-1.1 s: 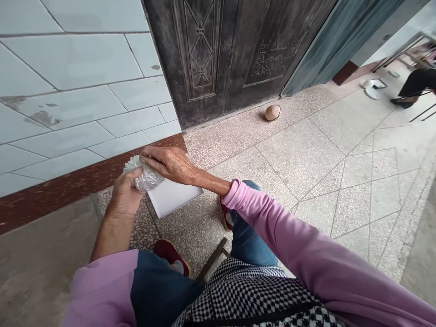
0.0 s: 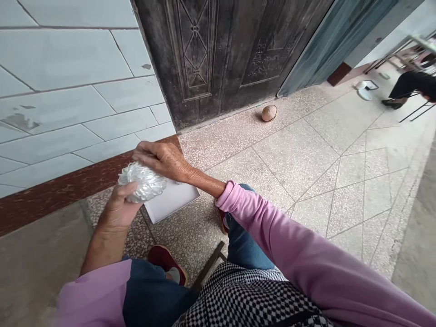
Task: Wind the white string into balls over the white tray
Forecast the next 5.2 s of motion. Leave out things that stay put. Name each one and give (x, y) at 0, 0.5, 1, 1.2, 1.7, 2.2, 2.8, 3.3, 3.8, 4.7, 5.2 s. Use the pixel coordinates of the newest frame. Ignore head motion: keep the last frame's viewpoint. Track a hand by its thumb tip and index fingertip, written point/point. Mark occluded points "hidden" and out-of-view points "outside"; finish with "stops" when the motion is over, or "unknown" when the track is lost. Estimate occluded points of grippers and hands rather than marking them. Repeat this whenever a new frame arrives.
large ball of white string: (142, 181) (138, 189) (134, 187) (132, 182) (139, 180) (132, 183) (145, 184) (136, 183) (137, 184) (131, 181) (157, 183)
left hand: (143, 180)/(139, 162) (133, 180)/(136, 176) (128, 176)/(126, 176) (132, 173)/(126, 173) (138, 171)/(132, 169) (143, 181)/(128, 174) (152, 184)/(145, 174) (133, 182)/(141, 171) (129, 183)/(136, 181) (142, 179)/(123, 177) (153, 186)/(157, 178)
right hand: (132, 161)/(135, 164) (130, 160)/(136, 167) (128, 151)/(142, 162) (143, 134)/(152, 145) (139, 174)/(131, 163) (127, 168)/(146, 170) (140, 161)/(148, 167) (133, 161)/(142, 169) (133, 162)/(147, 172) (144, 191)/(149, 196) (132, 159)/(150, 169)

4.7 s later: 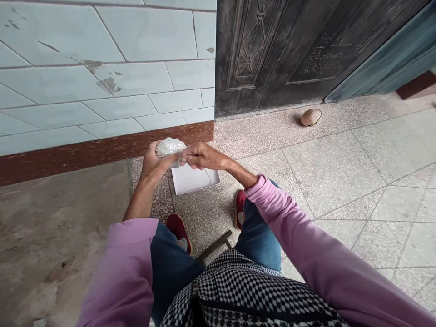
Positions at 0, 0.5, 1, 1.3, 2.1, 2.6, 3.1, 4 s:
large ball of white string: (170, 151) (192, 157) (185, 154) (165, 146) (183, 154) (190, 160) (182, 156) (138, 143)
left hand: (179, 151)/(165, 146) (190, 158)/(193, 153) (184, 154)/(187, 144) (155, 137)/(167, 136) (189, 151)/(182, 145) (195, 156)/(192, 150) (173, 151)/(185, 142) (126, 128)/(136, 137)
right hand: (180, 161)/(184, 167) (178, 131)/(190, 144) (182, 129)/(194, 140) (182, 148)/(189, 155) (178, 141)/(193, 147) (180, 141)/(192, 147) (175, 129)/(191, 140) (182, 167)/(186, 173)

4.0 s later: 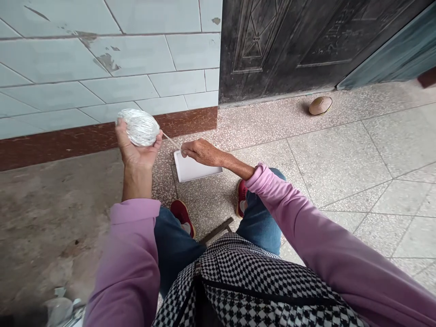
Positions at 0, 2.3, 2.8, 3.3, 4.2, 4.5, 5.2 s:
large ball of white string: (139, 127) hidden (186, 157) stops
loops of white string: hidden hidden (191, 137) (187, 130) (184, 124) (182, 120) (199, 136)
left hand: (125, 110)/(136, 121) (201, 149)/(200, 151) (188, 129)/(195, 141) (192, 128)/(197, 133) (187, 101)/(184, 112) (183, 99)/(176, 109) (206, 124)/(201, 128)

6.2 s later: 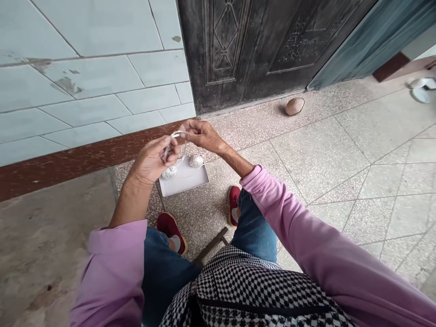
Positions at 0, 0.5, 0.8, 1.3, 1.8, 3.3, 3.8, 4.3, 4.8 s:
loops of white string: (171, 144) (153, 137) (154, 141) (148, 138) (180, 145) (169, 143) (182, 152) (143, 142) (82, 138)
left hand: (175, 136)/(173, 143) (150, 117)/(153, 128) (161, 123)/(157, 134) (150, 117)/(148, 130) (187, 137)/(183, 143) (174, 133)/(174, 137) (189, 144)/(189, 148) (141, 126)/(150, 136) (50, 116)/(79, 121)
right hand: (168, 132)/(182, 135) (180, 169)/(181, 176) (184, 161)/(184, 169) (200, 154)/(204, 159) (179, 154)/(187, 162) (174, 175)/(171, 181) (173, 137)/(190, 141) (174, 156)/(181, 161) (187, 133)/(196, 147)

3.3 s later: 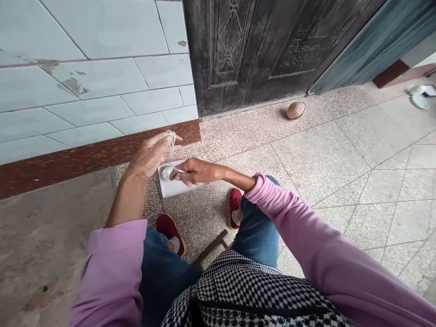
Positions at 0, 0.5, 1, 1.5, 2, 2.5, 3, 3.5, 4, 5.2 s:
loops of white string: (172, 145) (183, 154) (146, 144) (86, 139) (152, 143) (164, 147) (176, 154) (119, 133) (35, 149) (172, 150)
left hand: (177, 135)/(176, 139) (191, 146)/(191, 151) (145, 128)/(153, 138) (56, 117)/(84, 122) (150, 126)/(154, 135) (171, 134)/(170, 140) (181, 144)/(185, 149) (91, 117)/(95, 104) unknown
right hand: (175, 177)/(172, 183) (175, 139)/(192, 143) (176, 157)/(183, 163) (189, 135)/(198, 149) (194, 138)/(199, 146) (169, 180)/(181, 185) (179, 131)/(193, 140) (169, 154)/(179, 161) (174, 159)/(181, 163) (177, 128)/(192, 147)

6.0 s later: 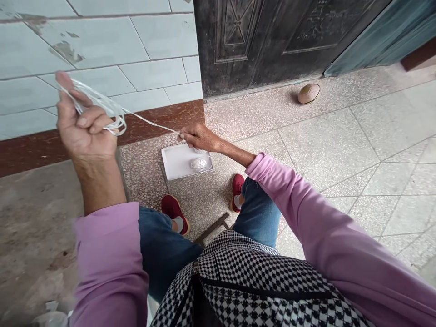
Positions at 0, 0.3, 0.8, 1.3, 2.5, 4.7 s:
loops of white string: (95, 105) (66, 109) (155, 122) (180, 134) (44, 117) (49, 125)
left hand: (58, 91)/(50, 72) (18, 94)/(15, 78) (157, 108)/(159, 107) (181, 122)/(183, 134) unknown
right hand: (179, 135)/(180, 144) (183, 154)/(187, 161) (169, 156)/(177, 165) (181, 109)/(198, 127) (193, 131)/(199, 134) (190, 143)/(194, 147)

